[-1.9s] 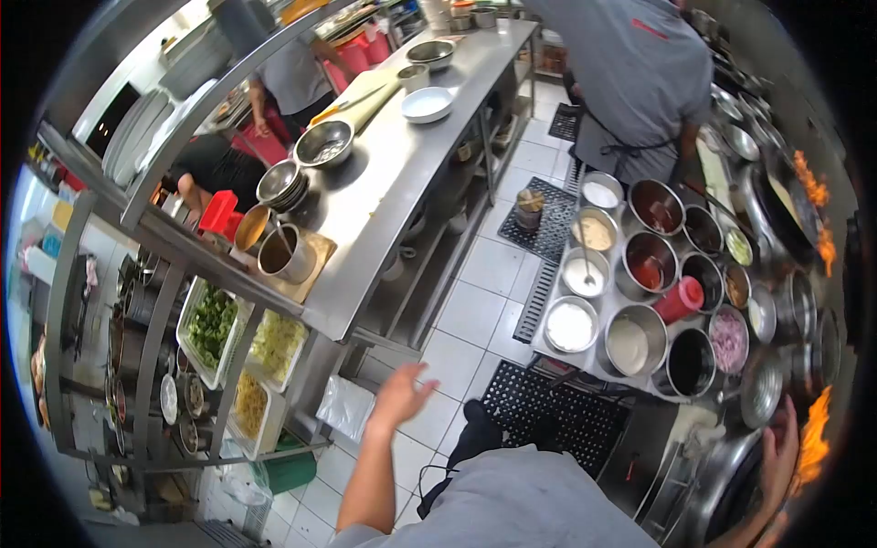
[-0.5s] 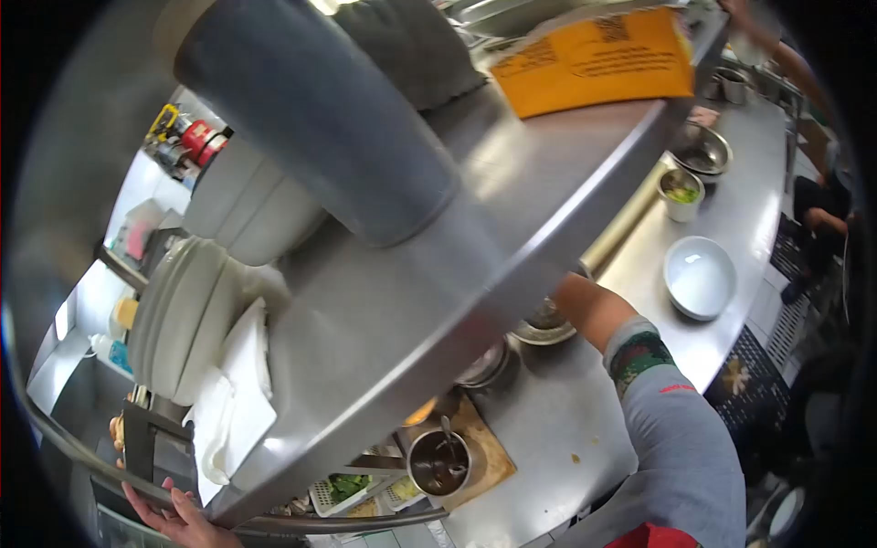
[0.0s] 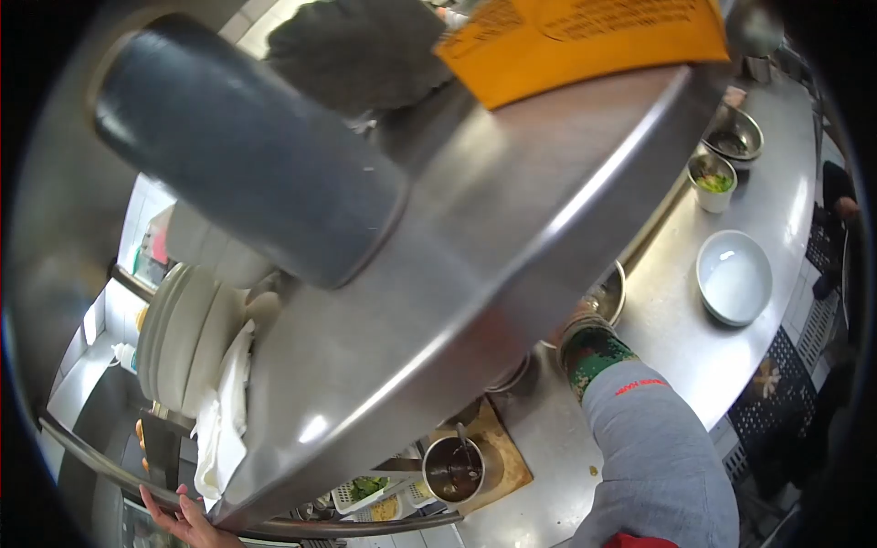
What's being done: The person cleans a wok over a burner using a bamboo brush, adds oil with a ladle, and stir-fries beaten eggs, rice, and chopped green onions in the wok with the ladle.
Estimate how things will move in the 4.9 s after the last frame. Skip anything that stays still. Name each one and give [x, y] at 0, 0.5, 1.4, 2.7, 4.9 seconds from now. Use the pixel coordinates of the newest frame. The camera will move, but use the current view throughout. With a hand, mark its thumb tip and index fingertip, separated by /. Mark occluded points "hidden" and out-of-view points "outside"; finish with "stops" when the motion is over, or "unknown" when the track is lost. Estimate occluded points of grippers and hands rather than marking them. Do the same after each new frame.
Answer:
pink cloth: hidden [573, 246] [612, 534] [533, 509] hidden
left hand: [175, 502]/[145, 486] [185, 489]/[150, 484] [188, 478]/[175, 460] [181, 482]/[171, 467] unknown
right hand: [513, 275]/[517, 268] [572, 216]/[563, 203] [642, 520]/[636, 511] [542, 521]/[528, 514] unknown

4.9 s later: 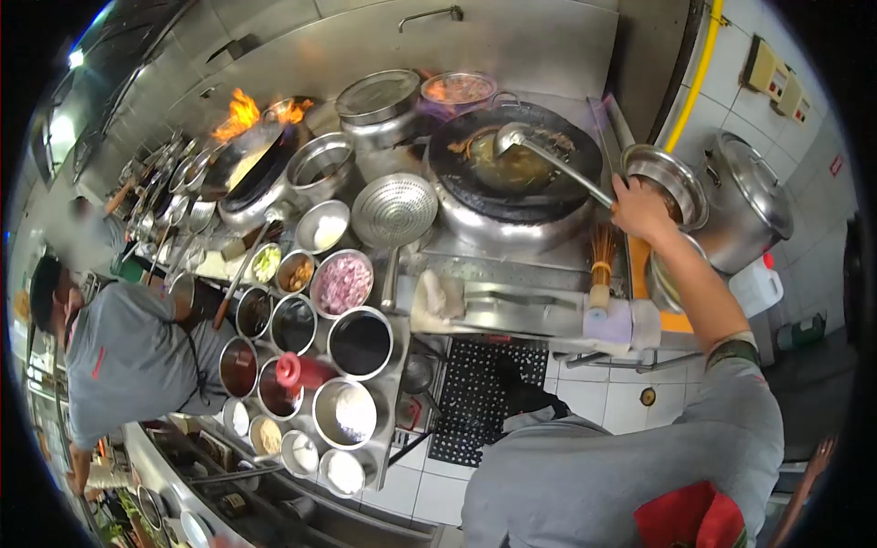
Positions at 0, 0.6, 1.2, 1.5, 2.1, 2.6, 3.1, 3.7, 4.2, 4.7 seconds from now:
steel ladle with wooden handle: [555, 162] [461, 71] [399, 72] [463, 63] [533, 170] [492, 154] [479, 148] [490, 144] [458, 131] [461, 133]
bamboo wok brush: [600, 267] [600, 267] [600, 267] [600, 267] [600, 267] [605, 269] [627, 245] [521, 135] [582, 108] [582, 100]
left hand: [272, 499]/[247, 490] [442, 297]/[424, 276] [418, 283]/[404, 265] [508, 254]/[502, 235] [546, 201]/[587, 208] [494, 155]/[502, 170] [459, 194]/[456, 199] [457, 153]/[433, 166] [405, 162]/[399, 167] [424, 213]/[410, 211]
right hand: [619, 206]/[616, 181] [492, 98]/[484, 94] [421, 68]/[423, 71] [490, 59]/[481, 65] [582, 213]/[573, 224] [596, 291]/[612, 273] [659, 207]/[647, 200] [553, 152]/[547, 146] [605, 120]/[600, 111] [601, 135]/[598, 123]

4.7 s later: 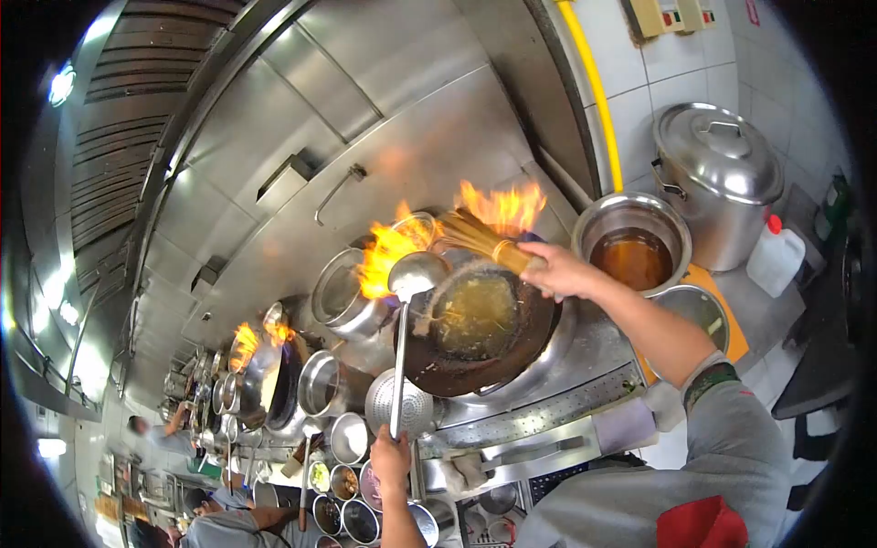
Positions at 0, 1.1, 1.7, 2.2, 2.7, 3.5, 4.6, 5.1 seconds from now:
steel ladle with wooden handle: [401, 349] [593, 257] [484, 270] stops
bamboo wok brush: [491, 244] [468, 297] [442, 350] [435, 330] [462, 349] [466, 283] [453, 367] [502, 303]
folded grey-beige cloth: [463, 470] [463, 470] [463, 470] [463, 470] [463, 470] [462, 467] [463, 451] [495, 405]
left hand: [407, 433]/[395, 435] [644, 317]/[636, 315] [454, 477]/[440, 467] [467, 447]/[456, 432] [435, 465]/[422, 451] [460, 472]/[448, 468] [432, 448]/[458, 437] [463, 387]/[493, 384]
right hand: [524, 281]/[520, 256] [526, 310]/[508, 282] [477, 356]/[468, 341] [467, 335]/[460, 321] [495, 339]/[482, 331] [493, 282]/[482, 284] [490, 374]/[480, 355] [527, 297]/[524, 292]

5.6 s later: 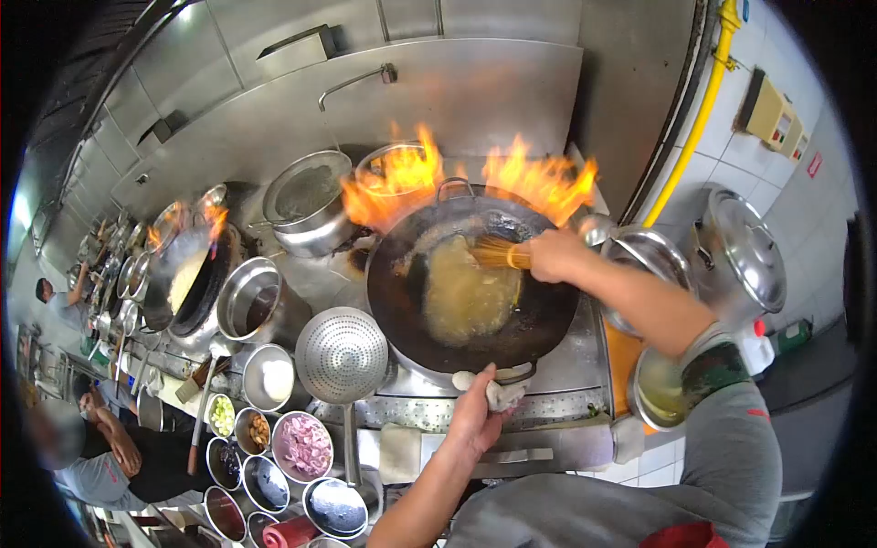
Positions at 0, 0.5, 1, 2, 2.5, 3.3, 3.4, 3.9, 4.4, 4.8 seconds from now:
steel ladle with wooden handle: [630, 251] [630, 251] [630, 251] [630, 251] [630, 251] [672, 271] [658, 262] [336, 193] [323, 205] [511, 226]
bamboo wok brush: [507, 255] [523, 232] [630, 319] [596, 387] [590, 381] [592, 394] stops
black wok: [473, 285] [475, 295] [365, 250] [303, 149] [319, 127] [472, 296] [476, 298] [473, 282] stops
folded grey-beige cloth: [493, 390] [479, 409] [364, 353] [286, 181] [323, 138] [443, 406] [462, 405] [439, 438] [402, 442] [402, 446]
left hand: [492, 365]/[508, 366] [473, 395]/[486, 383] [359, 335]/[368, 327] [294, 173]/[287, 182] [334, 141]/[308, 147] [443, 387]/[448, 372] [461, 386]/[466, 375] [430, 427]/[439, 419] [414, 448]/[401, 438] [418, 452]/[376, 443]
right hand: [546, 259]/[541, 257] [567, 262]/[560, 238] [672, 384]/[677, 341] [607, 439]/[624, 415] [589, 438]/[606, 404] [702, 320]/[707, 315] [691, 321]/[694, 314] [378, 241]/[374, 229] [359, 203]/[360, 208] [567, 260]/[557, 246]

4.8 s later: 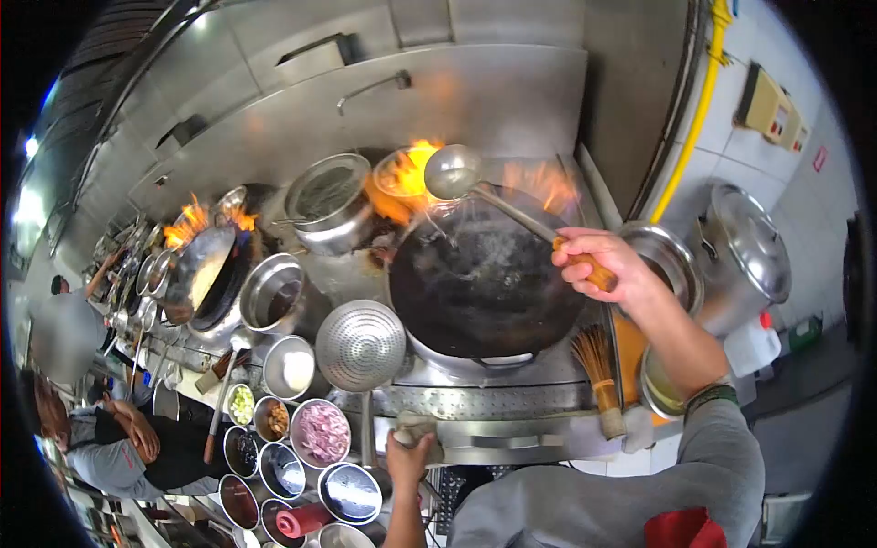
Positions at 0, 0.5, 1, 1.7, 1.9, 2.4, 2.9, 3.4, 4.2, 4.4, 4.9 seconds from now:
steel ladle with wooden handle: [518, 216] [641, 294] [490, 265] [347, 207] [376, 199] [557, 251] [641, 250] stops
bamboo wok brush: [600, 381] [600, 381] [600, 381] [600, 381] [600, 381] [600, 381] [600, 381] [602, 383] [629, 342] [544, 278] [495, 250]
left hand: [432, 437]/[392, 430] [524, 374]/[509, 359] [529, 367]/[513, 369] [398, 489]/[386, 473] [402, 470]/[387, 455] [409, 445]/[381, 440] [466, 432]/[430, 421] [445, 503]/[418, 495] [392, 544]/[374, 535] outside/[372, 544] outside
right hand: [569, 247]/[561, 235] [719, 361]/[700, 329] [572, 344]/[554, 305] [354, 212]/[356, 214] [400, 202]/[398, 209] [616, 317]/[605, 288] [702, 327]/[705, 305] [610, 403]/[610, 377] [599, 373]/[595, 347] [585, 303]/[574, 286] [522, 264]/[521, 257]

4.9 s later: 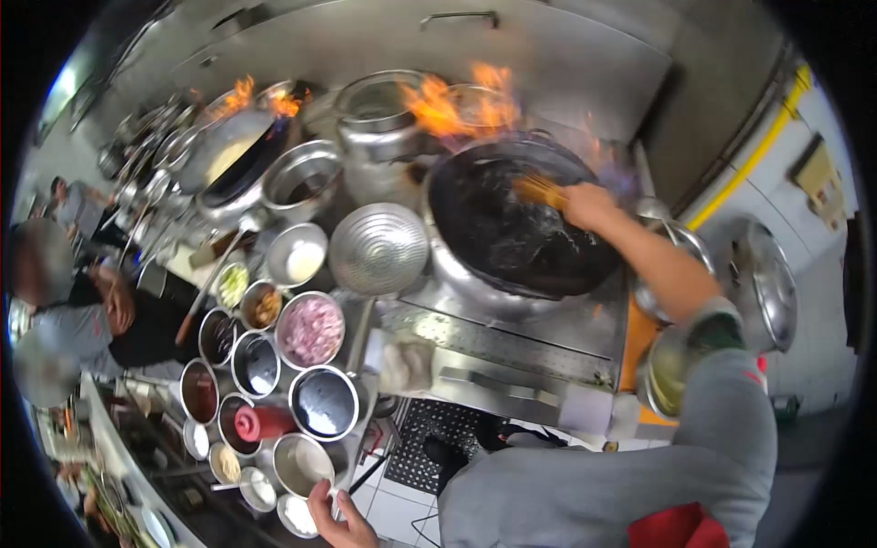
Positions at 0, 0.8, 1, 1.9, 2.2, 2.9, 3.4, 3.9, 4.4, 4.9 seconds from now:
bamboo wok brush: [545, 193] [529, 182] [508, 206] [537, 209] [547, 205] [564, 207] [581, 216] [550, 194] [545, 178] [515, 214]
left hand: [342, 494]/[329, 483] [328, 464]/[315, 459] [329, 461]/[312, 454] [326, 475]/[315, 471] [319, 493]/[306, 488] [315, 513]/[305, 510] [314, 506]/[308, 504] [321, 475]/[313, 472] [333, 452]/[323, 448] [513, 330]/[504, 308]
right hand: [571, 211]/[570, 206] [558, 206]/[547, 192] [545, 219]/[535, 203] [579, 219]/[571, 212] [587, 217]/[584, 211] [593, 214]/[595, 206] [607, 219]/[607, 210] [588, 208]/[582, 200] [571, 202]/[558, 188] [563, 230]/[548, 216]

